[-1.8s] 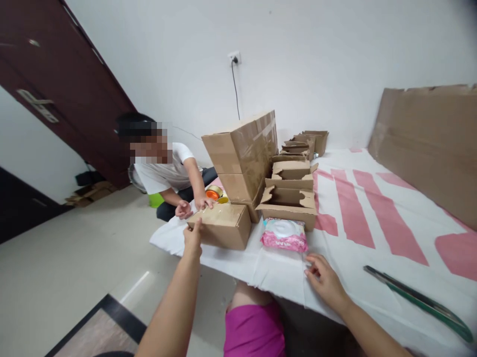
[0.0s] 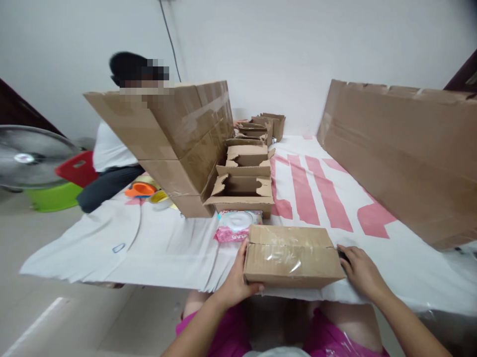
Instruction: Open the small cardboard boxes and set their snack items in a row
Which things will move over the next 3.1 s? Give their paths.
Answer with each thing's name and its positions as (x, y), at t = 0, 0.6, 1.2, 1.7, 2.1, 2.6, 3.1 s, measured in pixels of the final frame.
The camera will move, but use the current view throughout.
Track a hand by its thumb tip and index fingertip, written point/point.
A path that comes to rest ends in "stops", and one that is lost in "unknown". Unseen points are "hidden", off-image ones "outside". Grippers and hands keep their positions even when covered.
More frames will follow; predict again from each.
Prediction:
green utility knife: (345, 257) (294, 235) (290, 238) (299, 239) (306, 242) (330, 242) (366, 245)
right hand: (341, 256)/(336, 247) (311, 236)/(290, 229) (301, 241)/(282, 235) (307, 243)/(289, 237) (316, 244)/(297, 240) (347, 243)/(318, 242) (380, 244)/(356, 236)

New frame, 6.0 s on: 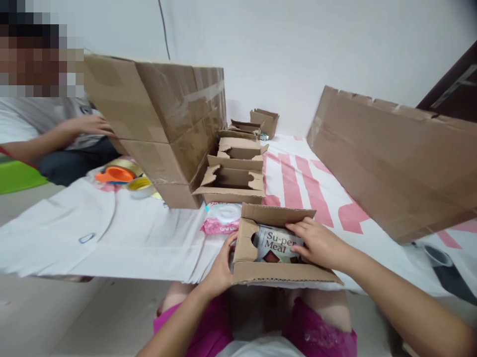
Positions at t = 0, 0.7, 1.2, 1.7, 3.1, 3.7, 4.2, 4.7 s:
small taped cardboard box: (280, 252) (279, 251) (278, 251) (268, 239) (278, 254) (275, 257) stops
Super Meal snack packet: (279, 245) (276, 246) (326, 205) hidden (326, 249) stops
right hand: (292, 248)/(285, 228) (295, 241)/(298, 247) (354, 214)/(355, 213) unknown

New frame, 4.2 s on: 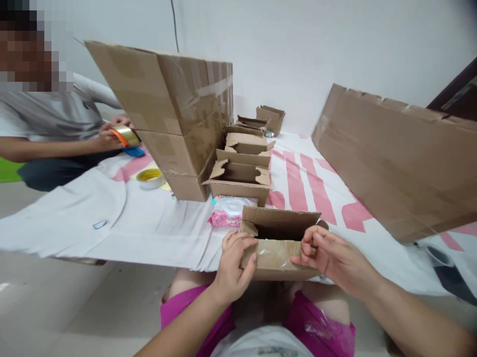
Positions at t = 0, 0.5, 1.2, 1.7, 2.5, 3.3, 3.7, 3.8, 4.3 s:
right hand: (315, 232)/(308, 243) (314, 235)/(309, 245) (299, 268)/(283, 265) (286, 244)/(282, 253) (294, 219)/(294, 225) (292, 249)/(282, 249) (288, 260)/(283, 263) (288, 261)/(282, 263) (283, 260)/(277, 258)

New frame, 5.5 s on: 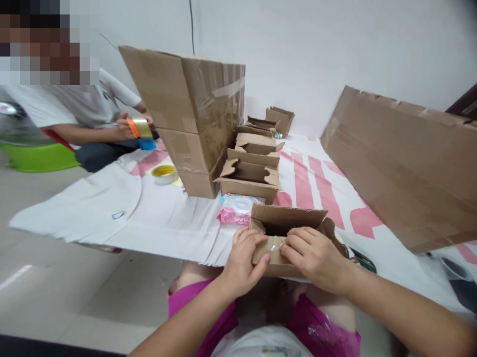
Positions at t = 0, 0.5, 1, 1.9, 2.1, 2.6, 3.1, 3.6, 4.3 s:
left hand: (266, 254)/(268, 241) (265, 254)/(268, 241) (266, 257)/(267, 240) (267, 258)/(262, 227) stops
right hand: (287, 250)/(287, 256) (286, 249)/(289, 254) (290, 230)/(289, 235) (295, 242)/(287, 237) (291, 248)/(284, 238) (296, 245)/(290, 238) (293, 256)/(281, 239) (294, 235)/(290, 237) (284, 234)/(285, 236)

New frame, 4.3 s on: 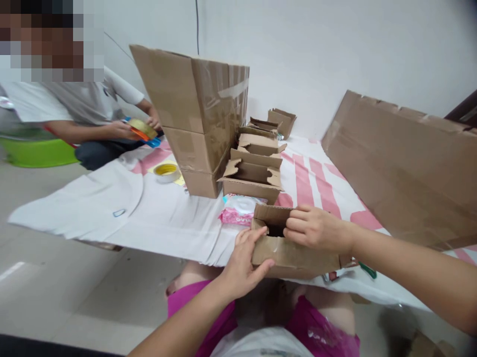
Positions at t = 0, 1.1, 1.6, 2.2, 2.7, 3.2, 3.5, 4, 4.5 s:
left hand: (269, 259)/(267, 229) (269, 258)/(269, 229) (270, 259)/(269, 229) (269, 258)/(267, 226) (259, 239)/(254, 216) (264, 230)/(271, 231) (261, 233)/(269, 237) stops
right hand: (288, 235)/(289, 237) (290, 234)/(280, 236) (281, 236)/(277, 242) (321, 252)/(310, 250) (316, 341)/(310, 334) (315, 336)/(305, 323) (348, 302)/(338, 292) (310, 233)/(304, 233) (298, 241)/(298, 240)

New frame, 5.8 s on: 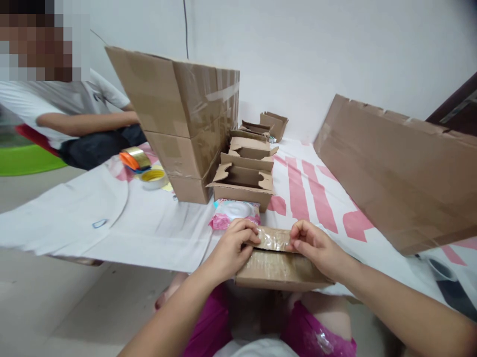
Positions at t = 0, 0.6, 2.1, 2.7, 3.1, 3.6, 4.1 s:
left hand: (249, 242)/(259, 245) (250, 242)/(260, 246) (249, 243)/(259, 246) (249, 243)/(258, 247) (248, 244)/(259, 247) (246, 243)/(256, 246) (250, 234)/(252, 227)
right hand: (292, 240)/(295, 237) (291, 239)/(291, 243) (292, 240)/(292, 244) (295, 239)/(294, 243) (294, 243)/(290, 242) (320, 301)/(316, 299) (331, 350)/(321, 345)

